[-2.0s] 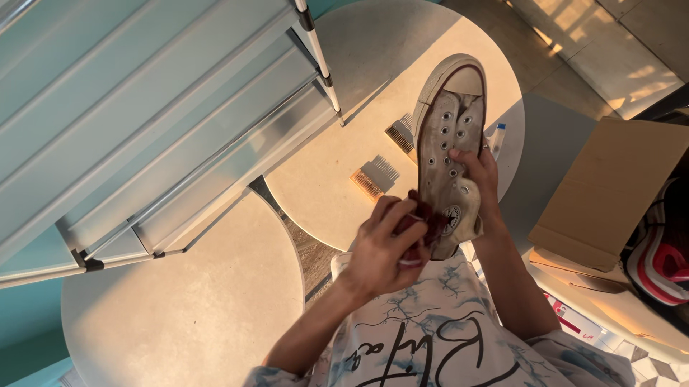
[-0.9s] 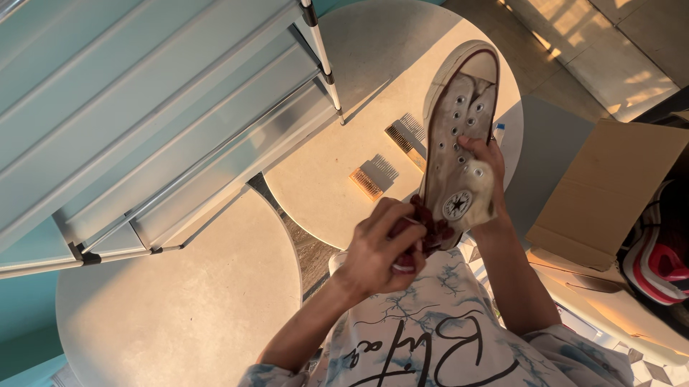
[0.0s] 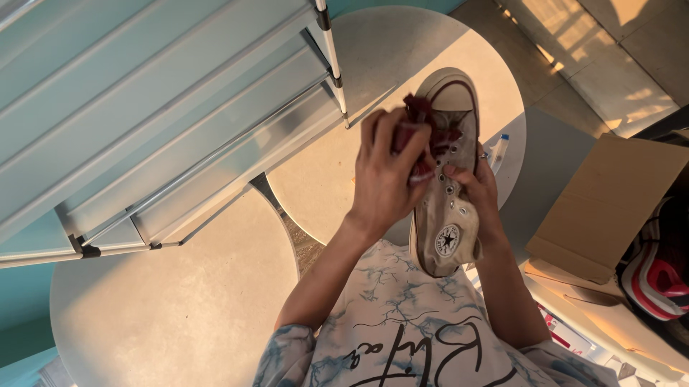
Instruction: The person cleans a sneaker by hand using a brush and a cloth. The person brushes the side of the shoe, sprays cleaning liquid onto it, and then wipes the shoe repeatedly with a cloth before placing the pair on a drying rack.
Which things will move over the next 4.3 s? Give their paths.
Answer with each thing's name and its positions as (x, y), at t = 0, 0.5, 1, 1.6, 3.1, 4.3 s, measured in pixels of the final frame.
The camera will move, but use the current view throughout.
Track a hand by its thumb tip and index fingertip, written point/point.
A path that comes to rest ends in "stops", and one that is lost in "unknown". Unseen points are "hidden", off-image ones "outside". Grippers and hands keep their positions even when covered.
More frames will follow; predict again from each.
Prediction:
off-white high-top sneaker: (446, 172) (459, 164) (450, 165) (452, 167) (466, 162) (463, 160)
dark red checked cloth: (420, 141) (425, 160) (412, 173) (426, 152) (428, 233) (422, 212)
left hand: (426, 175)/(425, 133) (421, 191)/(426, 153) (412, 205)/(419, 168) (434, 197)/(436, 155) (432, 249)/(439, 232) (428, 225)/(434, 201)
right hand: (451, 169)/(455, 137) (463, 158)/(464, 135) (455, 162)/(459, 136) (457, 161)/(462, 136) (469, 154)/(472, 150) (467, 156)/(469, 133)

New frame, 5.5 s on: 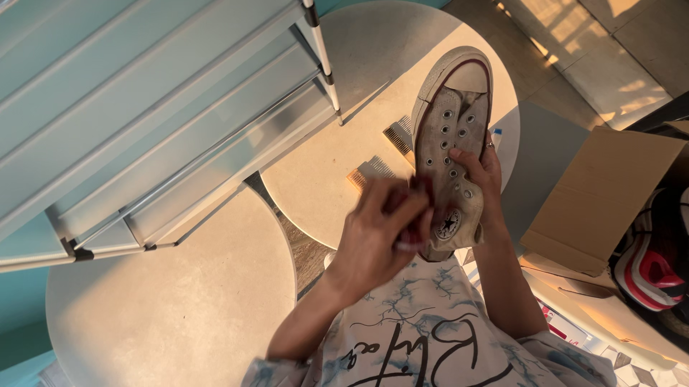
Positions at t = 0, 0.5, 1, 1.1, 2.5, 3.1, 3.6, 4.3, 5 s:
dark red checked cloth: (409, 213) (418, 227) (411, 235) (405, 187) (420, 189) (422, 218) (423, 200) (416, 233) (411, 195)
left hand: (423, 224)/(425, 203) (424, 243)/(427, 227) (419, 254)/(422, 237) (407, 209)/(410, 189) (423, 211)/(427, 179) (412, 246)/(425, 225) (420, 225)/(431, 204) (420, 251)/(421, 237) (416, 210)/(419, 191)

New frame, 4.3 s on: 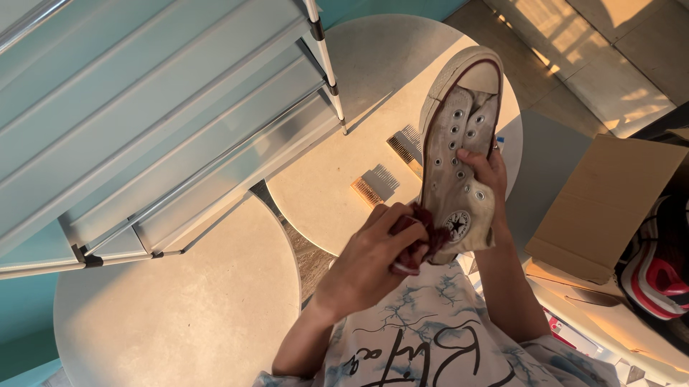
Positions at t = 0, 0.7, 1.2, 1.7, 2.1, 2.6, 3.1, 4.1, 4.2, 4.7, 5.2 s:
off-white high-top sneaker: (460, 155) (452, 158) (441, 163) (449, 162) (461, 159) (462, 157) (465, 154) (477, 146) (465, 147) (456, 154) (454, 158)
dark red checked cloth: (418, 238) (412, 200) (404, 203) (407, 190) (420, 232) (414, 236) (415, 234) (409, 232) (401, 200) (425, 212) (418, 205)
left hand: (422, 255)/(423, 241) (417, 215)/(420, 196) (413, 212)/(410, 191) (419, 200)/(415, 180) (409, 253)/(421, 240) (407, 259)/(422, 241) (415, 257)/(423, 240) (399, 244)/(409, 225) (407, 210)/(410, 191) (411, 246)/(431, 210) (407, 239)/(422, 202)
right hand: (465, 149)/(466, 137) (458, 155)/(450, 144) (446, 159)/(445, 142) (458, 158)/(461, 143) (465, 156)/(472, 135) (466, 154)/(473, 131) (469, 153)/(473, 136) (486, 132)/(476, 125) (472, 143)/(462, 136) (459, 151)/(465, 131) (458, 160)/(466, 138)

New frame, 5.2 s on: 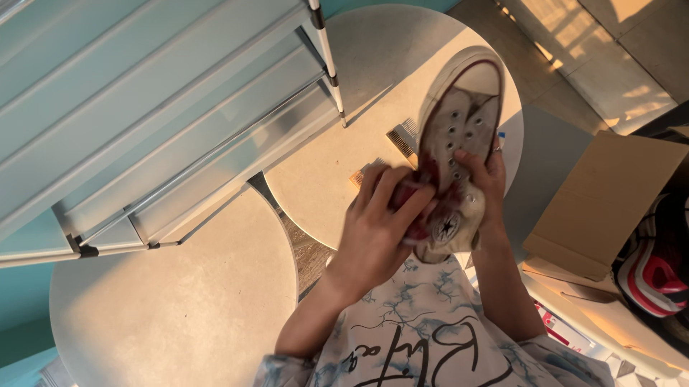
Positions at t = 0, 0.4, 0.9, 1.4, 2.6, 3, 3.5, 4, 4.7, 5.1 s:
off-white high-top sneaker: (458, 154) (460, 157) (459, 159) (462, 158) (453, 159) (463, 156) (460, 160) (483, 149) (470, 160) (454, 166)
dark red checked cloth: (421, 201) (418, 232) (415, 228) (417, 232) (419, 192) (416, 228) (420, 230) (427, 229) (433, 226) (423, 201)
left hand: (409, 235)/(425, 198) (413, 260)/(425, 234) (412, 250)/(426, 227) (411, 264)/(424, 238) (420, 216)/(426, 186) (403, 247)/(420, 228) (412, 253)/(430, 224) (413, 260)/(426, 238) (418, 245)/(442, 223) (425, 222)/(441, 187)
right hand: (462, 156)/(471, 134) (465, 154)/(477, 131) (464, 155)/(478, 130) (467, 154)/(481, 130) (460, 157)/(470, 133) (468, 154)/(484, 129) (464, 157)/(480, 131) (487, 151)/(502, 124) (475, 158)/(489, 132) (459, 162)/(473, 140)

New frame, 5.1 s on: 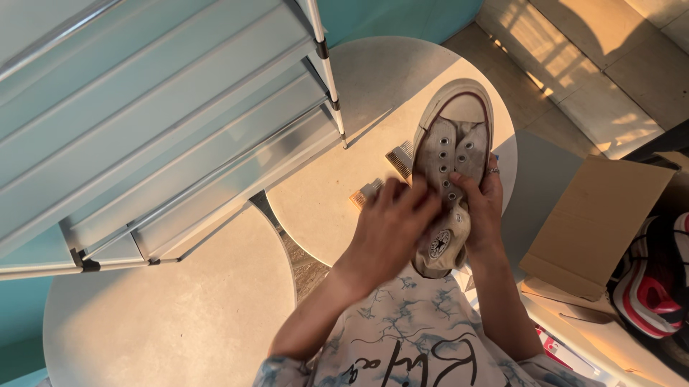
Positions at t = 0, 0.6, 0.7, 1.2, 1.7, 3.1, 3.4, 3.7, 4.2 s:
off-white high-top sneaker: (449, 177) (466, 170) (468, 173) (452, 196) (467, 185) (448, 161) (434, 170) (403, 219) (407, 191)
dark red checked cloth: (420, 210) (422, 246) (419, 259) (417, 207) (436, 232) (418, 215) (390, 211) (421, 156) (429, 172)
left hand: (422, 231)/(437, 197) (415, 271)/(430, 250) (404, 277)/(425, 258) (397, 228)/(419, 207) (438, 236)/(441, 221) (415, 238)/(423, 205) (397, 219)/(398, 204) (422, 192)/(438, 135) (429, 206)/(368, 141)
right hand: (454, 173)/(467, 153) (470, 170)/(476, 148) (470, 171)/(474, 153) (453, 189)/(445, 167) (467, 175)/(436, 171) (451, 157)/(438, 147) (441, 166)/(478, 129) (400, 188)/(465, 131) (419, 195)/(441, 153)

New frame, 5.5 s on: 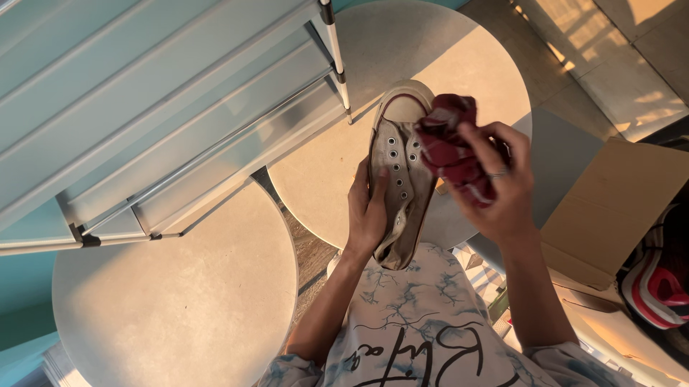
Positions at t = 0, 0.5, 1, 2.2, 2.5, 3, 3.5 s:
off-white high-top sneaker: (402, 175) (408, 183) (397, 170) (390, 165) (377, 160) (372, 154) (363, 147)
dark red checked cloth: (456, 148) (449, 154) (443, 162) (427, 178) (435, 218) (435, 221) (450, 226)
left hand: (383, 170)/(385, 155) (383, 170)/(385, 164) (365, 157)/(378, 150) (357, 158)/(371, 147) (343, 153)/(355, 142) (335, 147)/(354, 139) (331, 142)/(347, 136)
right hand: (450, 175)/(475, 127) (441, 186)/(449, 142) (435, 190)/(447, 145) (419, 205)/(424, 158) (421, 233)/(426, 196) (425, 241)/(431, 200) (434, 243)/(445, 204)

